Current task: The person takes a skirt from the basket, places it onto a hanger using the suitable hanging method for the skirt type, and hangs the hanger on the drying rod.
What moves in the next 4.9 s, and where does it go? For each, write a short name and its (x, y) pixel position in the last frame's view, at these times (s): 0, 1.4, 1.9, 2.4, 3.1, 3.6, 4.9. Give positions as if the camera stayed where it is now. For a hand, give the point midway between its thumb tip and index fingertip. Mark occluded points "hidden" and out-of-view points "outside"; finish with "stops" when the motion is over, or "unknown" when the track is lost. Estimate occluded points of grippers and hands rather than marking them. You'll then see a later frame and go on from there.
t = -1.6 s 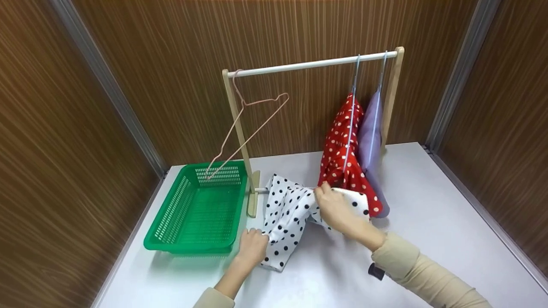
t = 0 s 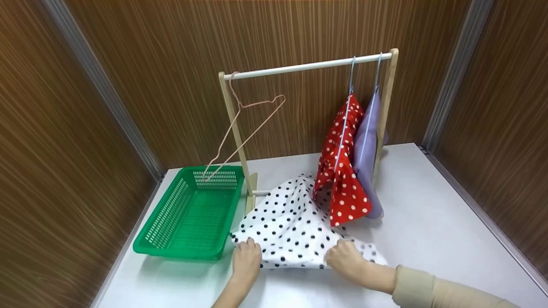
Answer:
left hand: (256, 245) (258, 267) (259, 264) (251, 258) (245, 245) (249, 263) (274, 267)
right hand: (344, 251) (344, 262) (348, 263) (342, 264) (343, 250) (340, 258) (327, 272)

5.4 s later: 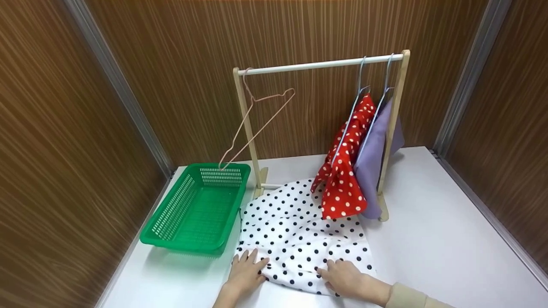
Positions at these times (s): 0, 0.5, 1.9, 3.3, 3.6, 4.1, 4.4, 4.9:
white skirt with black polka dots: (301, 240) (301, 240) (301, 238) (301, 235) (303, 234) (304, 232) (305, 229) (304, 225)
right hand: (326, 275) (327, 276) (286, 279) (271, 274) (268, 273) (268, 262) (272, 253) (275, 249)

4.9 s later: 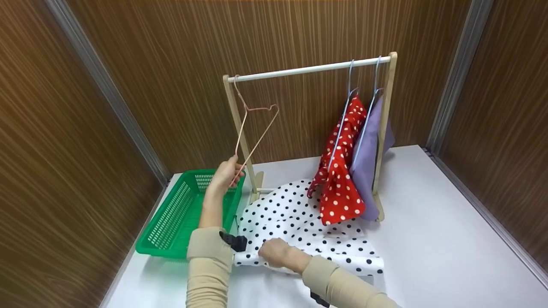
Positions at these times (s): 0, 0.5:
right hand: (274, 257) (275, 240)

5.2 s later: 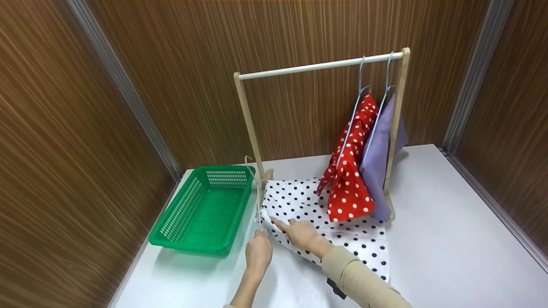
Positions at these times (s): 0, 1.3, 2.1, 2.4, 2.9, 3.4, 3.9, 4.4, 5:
white skirt with black polka dots: (324, 224) (315, 223) (317, 234) stops
pink wire hanger: (259, 198) (276, 203) (285, 225) (287, 230) (299, 231) (305, 231) (311, 229) stops
left hand: (269, 234) (278, 239) (263, 231) (261, 235) (269, 225) (262, 216) (258, 223) (256, 236) (261, 229)
right hand: (285, 224) (286, 228) (289, 194) (289, 199) (297, 198) (307, 196) stops

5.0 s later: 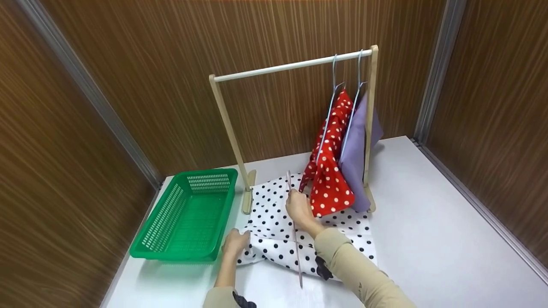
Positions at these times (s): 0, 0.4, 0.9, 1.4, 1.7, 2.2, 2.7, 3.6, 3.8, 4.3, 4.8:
white skirt with black polka dots: (301, 234) (303, 235) (297, 231) (295, 232) (295, 230) (284, 224) (275, 212) (279, 209) (281, 210) (279, 206) (277, 186)
pink wire hanger: (295, 229) (297, 230) (297, 225) (297, 221) (294, 214) (279, 200) (267, 188) (272, 186) (273, 184) (266, 176) (258, 147)
left hand: (247, 230) (248, 235) (239, 228) (241, 243) (243, 244) (243, 240) (254, 233) (281, 209) (283, 206) (276, 195) (264, 170)
right hand: (294, 194) (294, 195) (297, 192) (298, 187) (295, 182) (278, 169) (266, 154) (271, 153) (272, 151) (271, 139) (354, 89)

